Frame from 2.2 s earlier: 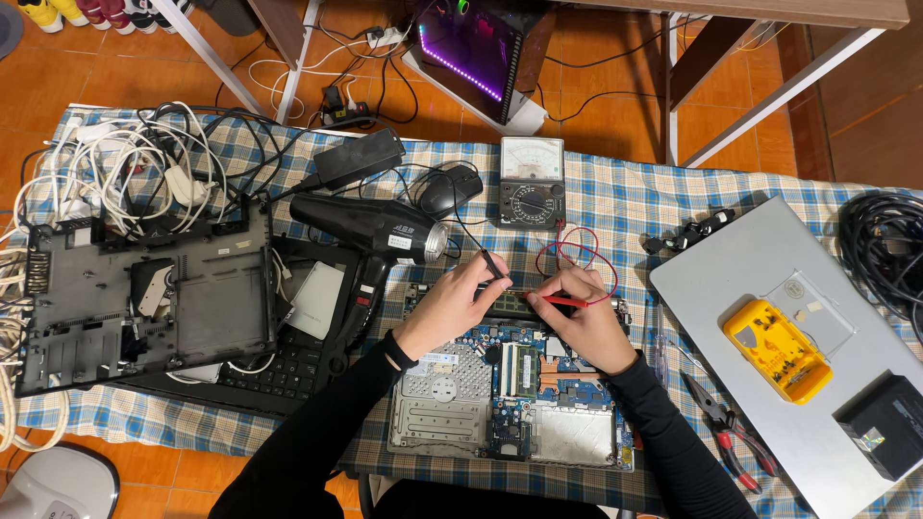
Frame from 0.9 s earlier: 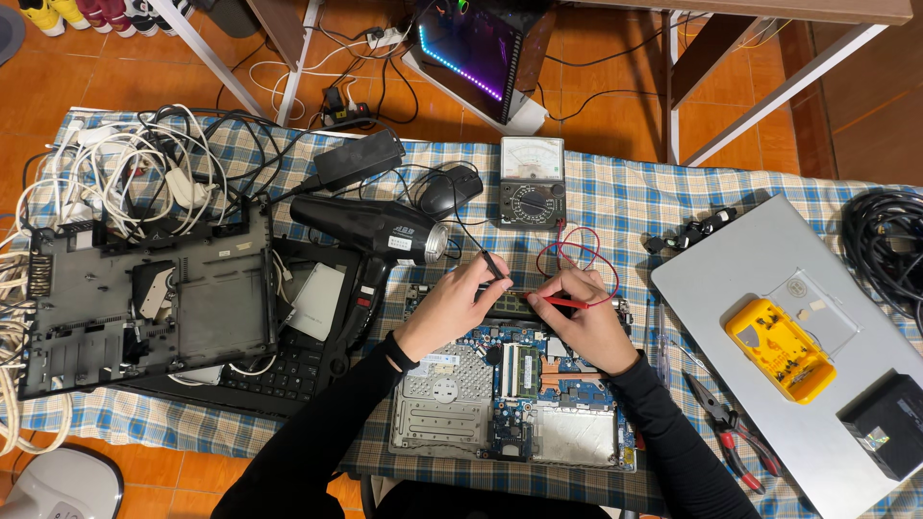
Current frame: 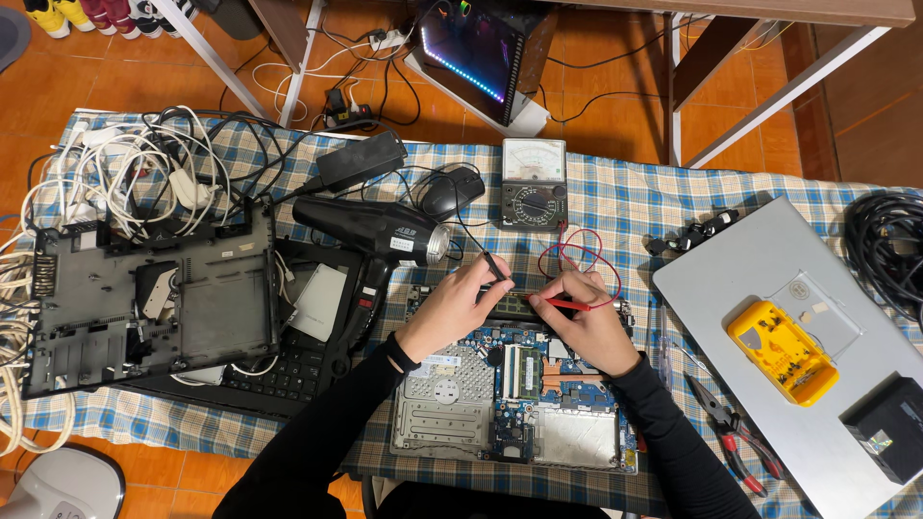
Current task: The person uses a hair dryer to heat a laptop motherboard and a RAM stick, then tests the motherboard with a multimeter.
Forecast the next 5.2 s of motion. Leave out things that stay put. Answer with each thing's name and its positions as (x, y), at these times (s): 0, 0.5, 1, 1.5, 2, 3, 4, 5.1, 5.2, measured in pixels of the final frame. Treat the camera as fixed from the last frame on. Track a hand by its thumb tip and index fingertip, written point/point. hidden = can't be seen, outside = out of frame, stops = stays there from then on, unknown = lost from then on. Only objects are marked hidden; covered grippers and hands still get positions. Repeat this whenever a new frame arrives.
red multimeter probe: (565, 304) (566, 304) (568, 304) (571, 305) (574, 306) (595, 298) (592, 299) (589, 300) (585, 303)
right hand: (534, 305)/(540, 300) (535, 305)/(542, 300) (536, 304)/(543, 299) (538, 304)/(552, 301) (543, 305)/(556, 304) (559, 299)/(571, 299) (560, 299)/(576, 303) (554, 303)/(571, 306) (551, 305)/(567, 305)

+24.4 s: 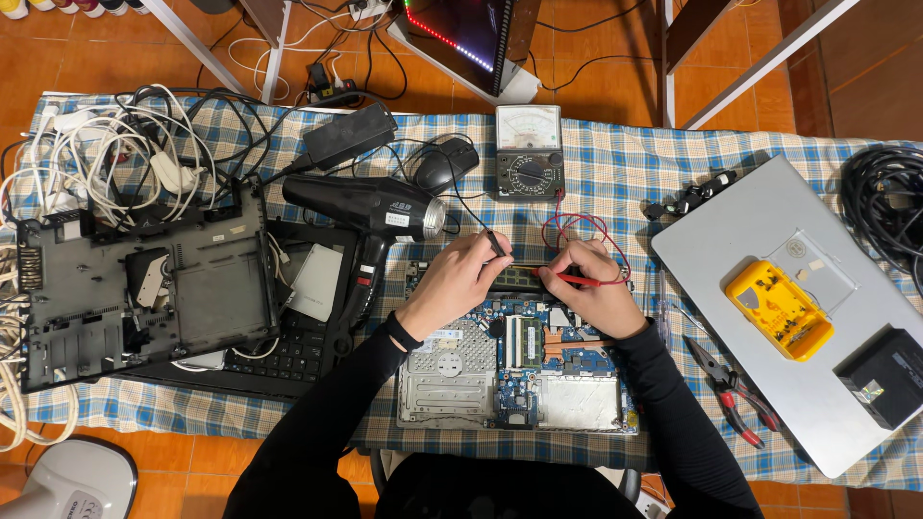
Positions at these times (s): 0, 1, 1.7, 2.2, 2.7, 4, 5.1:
red multimeter probe: (574, 280) (581, 262) (581, 264) (583, 265) (584, 265) (566, 263) (581, 262)
green RAM stick: (516, 277) (516, 277) (516, 277) (516, 277) (516, 277) (517, 271) (527, 253)
left hand: (508, 262)/(501, 251) (509, 261)/(502, 250) (509, 261)/(502, 250) (509, 262)/(502, 251) (508, 262)/(502, 251) (503, 252)/(500, 236) (520, 280)/(535, 259)
right hand: (541, 278)/(559, 277) (550, 265)/(561, 260) (550, 266)/(561, 266) (552, 265)/(566, 269) (554, 263)/(567, 268) (534, 280)/(546, 263) (549, 267)/(549, 254)

